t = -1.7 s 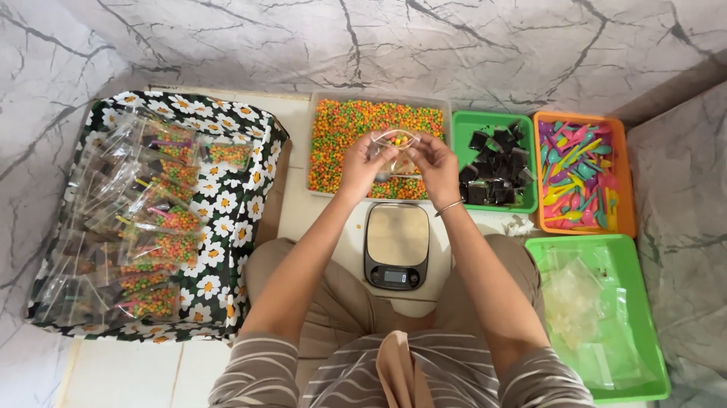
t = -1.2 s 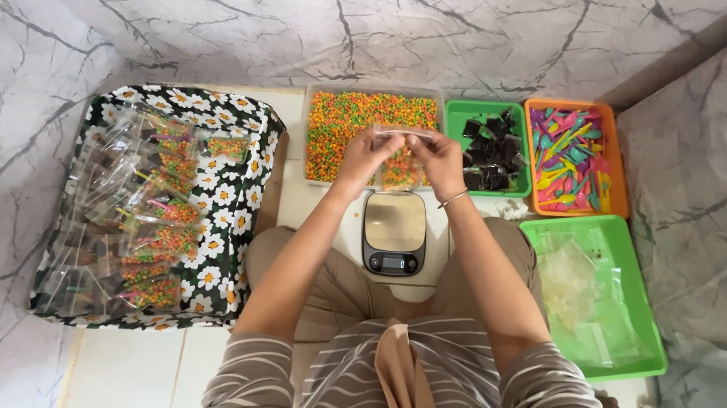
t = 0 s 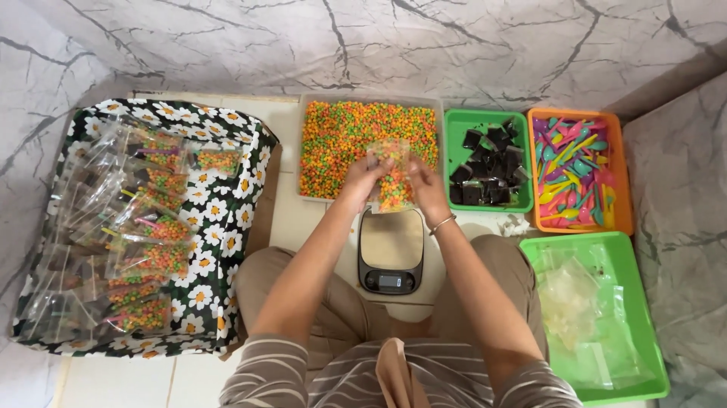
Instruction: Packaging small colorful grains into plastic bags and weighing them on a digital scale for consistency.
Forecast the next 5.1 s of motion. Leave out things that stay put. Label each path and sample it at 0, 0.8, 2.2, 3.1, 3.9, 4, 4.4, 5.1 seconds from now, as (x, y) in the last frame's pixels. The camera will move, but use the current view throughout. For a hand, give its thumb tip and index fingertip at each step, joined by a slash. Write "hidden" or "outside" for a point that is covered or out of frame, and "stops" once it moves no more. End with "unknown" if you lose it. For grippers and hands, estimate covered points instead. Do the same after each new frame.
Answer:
clear bag of colorful grains with yellow spoon: (392, 178) (392, 169) (380, 201) (394, 210) (392, 238) (392, 235) (392, 235) (399, 241)
left hand: (391, 161)/(385, 167) (399, 167)/(387, 143) (398, 191)/(396, 173) (395, 220)/(389, 192) (333, 225)/(325, 216) (331, 223)/(323, 215) (322, 219)/(312, 205) (346, 229)/(337, 215)
right hand: (410, 164)/(410, 155) (408, 165)/(410, 154) (403, 194)/(406, 177) (405, 220)/(411, 201) (408, 241)/(412, 230) (420, 230)/(425, 227) (463, 207)/(466, 201) (411, 225)/(414, 223)

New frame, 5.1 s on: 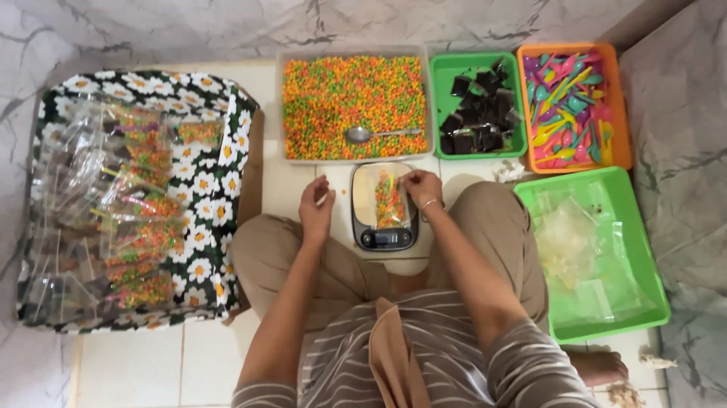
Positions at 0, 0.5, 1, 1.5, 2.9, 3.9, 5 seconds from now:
clear bag of colorful grains with yellow spoon: (390, 198) (405, 119) (414, 58) (425, 62) (454, 105) (428, 103) (448, 120)
small dark chocolate sachet: hidden hidden hidden (484, 83) (486, 105) (490, 117) (499, 112)
crumpled white tissue: (510, 171) (510, 171) (510, 171) (510, 171) hidden (515, 106) (536, 96)
left hand: (334, 192)/(324, 179) (437, 134)/(378, 92) (422, 80)/(394, 39) (431, 69)/(423, 64) (486, 103)/(485, 97) (488, 122)/(491, 106) (497, 118)/(497, 111)
right hand: (402, 182)/(405, 180) (417, 139)/(416, 131) (484, 102)/(488, 98) (477, 86)/(480, 84) (487, 172)/(491, 169) (497, 125)/(505, 108) (517, 115)/(521, 93)

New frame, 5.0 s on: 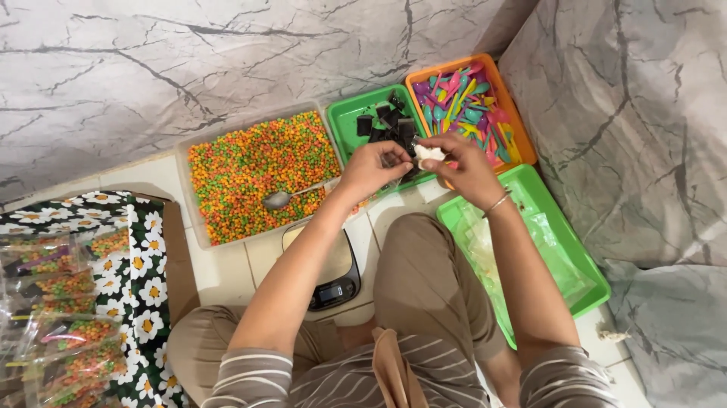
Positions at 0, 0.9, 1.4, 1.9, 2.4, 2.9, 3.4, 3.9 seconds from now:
clear bag of colorful grains with yellow spoon: (352, 198) (350, 200) (349, 199) (346, 201) (330, 187) (336, 198) (335, 198) (347, 205)
crumpled white tissue: (429, 154) (434, 136) (416, 157) (421, 162) (416, 158) (430, 167) (426, 151) (429, 166)
right hand: (422, 168)/(420, 145) (441, 135)/(434, 121) (434, 149)/(413, 149) (417, 186)/(410, 145) (407, 174)/(404, 149) (422, 183)/(419, 167) (422, 170)/(417, 137) (419, 182)/(419, 166)

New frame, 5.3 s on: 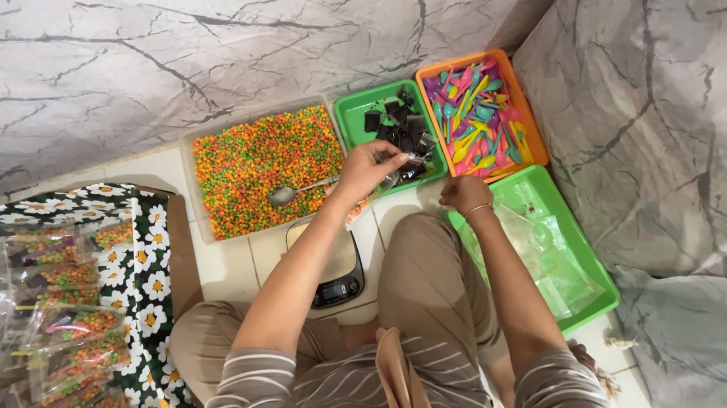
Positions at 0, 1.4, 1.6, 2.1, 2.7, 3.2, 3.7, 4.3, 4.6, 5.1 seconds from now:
clear bag of colorful grains with yellow spoon: (359, 204) (382, 185) (381, 185) (361, 196) (350, 217) (347, 225) (353, 227) (358, 227) (360, 228) (368, 231)
small dark chocolate sachet: (409, 165) (414, 148) (402, 153) (352, 199) hidden hidden hidden (347, 226) (349, 220) (358, 215)
crumpled white tissue: (440, 197) (414, 196) stops
left hand: (404, 161)/(400, 159) (411, 196)/(393, 141) (408, 197)/(369, 129) (377, 210)/(330, 155) (364, 232)/(313, 176) (361, 235)/(335, 198) (356, 234)/(336, 223) (357, 229)/(342, 220) (357, 214)/(349, 207) (359, 201)/(353, 190)
right hand: (445, 204)/(445, 197) (428, 151)/(432, 143) (414, 152)/(419, 141) (360, 194)/(360, 189) (352, 230)/(344, 229) (351, 224)/(362, 224) (357, 222)/(365, 219) (363, 211)/(359, 207) (366, 198)/(365, 195) (378, 195)/(374, 187)

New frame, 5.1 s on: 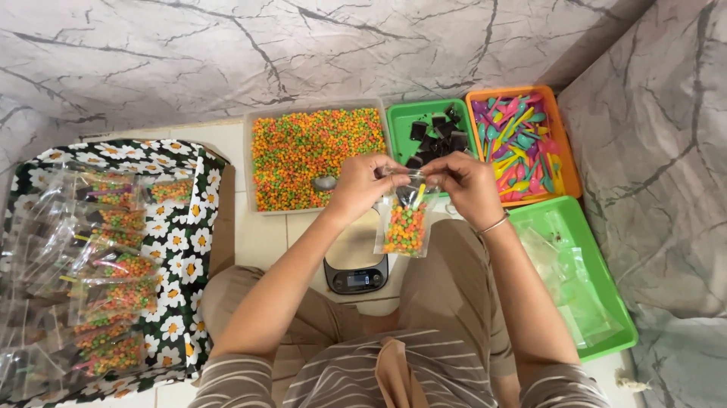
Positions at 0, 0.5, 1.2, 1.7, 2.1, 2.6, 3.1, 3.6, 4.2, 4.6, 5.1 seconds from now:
clear bag of colorful grains with yellow spoon: (406, 218) (410, 210) (414, 206) (404, 209) (300, 197) (119, 210) (112, 207) (94, 227) stops
small dark chocolate sachet: (406, 195) (409, 194) (414, 192) (404, 194) (301, 189) hidden hidden hidden hidden hidden hidden
small clear packet of colorful grains: (170, 192) (170, 192) (170, 192) (170, 192) (170, 192) (170, 192) (170, 192) (199, 181) (171, 187) (153, 184) (140, 185)
left hand: (410, 181)/(405, 172) (409, 187)/(405, 179) (414, 182)/(413, 176) (404, 186)/(402, 181) (292, 186)/(291, 180) (108, 213)/(103, 206) (110, 221)/(88, 209) (220, 193)/(191, 167) (184, 214)/(191, 180) (182, 205)/(170, 177) (174, 193)/(168, 181)
right hand: (427, 180)/(426, 172) (424, 188)/(425, 177) (424, 183)/(426, 174) (419, 188)/(418, 180) (370, 185)/(372, 174) (460, 190)/(473, 192) (472, 195)/(481, 197) (477, 200)/(485, 200) (478, 200)/(484, 199) (482, 199)/(488, 197) (475, 198)/(482, 198)

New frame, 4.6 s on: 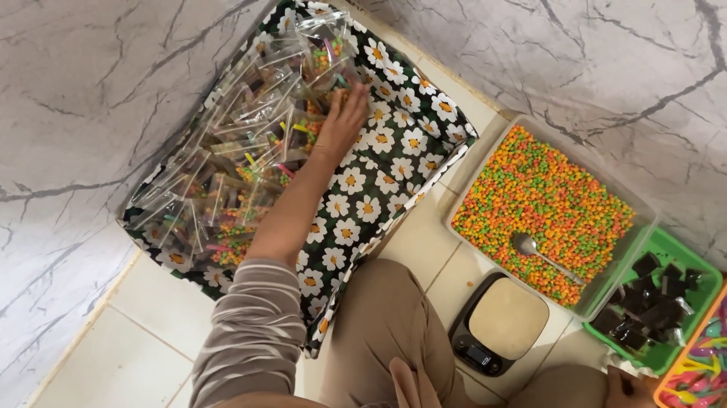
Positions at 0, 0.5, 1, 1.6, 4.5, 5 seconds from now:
small clear packet of colorful grains: (350, 93) (348, 96) (380, 138) (387, 139) (344, 101) (335, 101)
left hand: (353, 131)/(368, 98) (366, 126)/(372, 111) (375, 126)/(377, 130) (382, 161)/(396, 153) (360, 144)/(369, 118) (341, 135)/(353, 126)
right hand: (611, 368)/(617, 369) (606, 362)/(612, 366) (598, 366)/(604, 374) (587, 356)/(594, 365) unknown

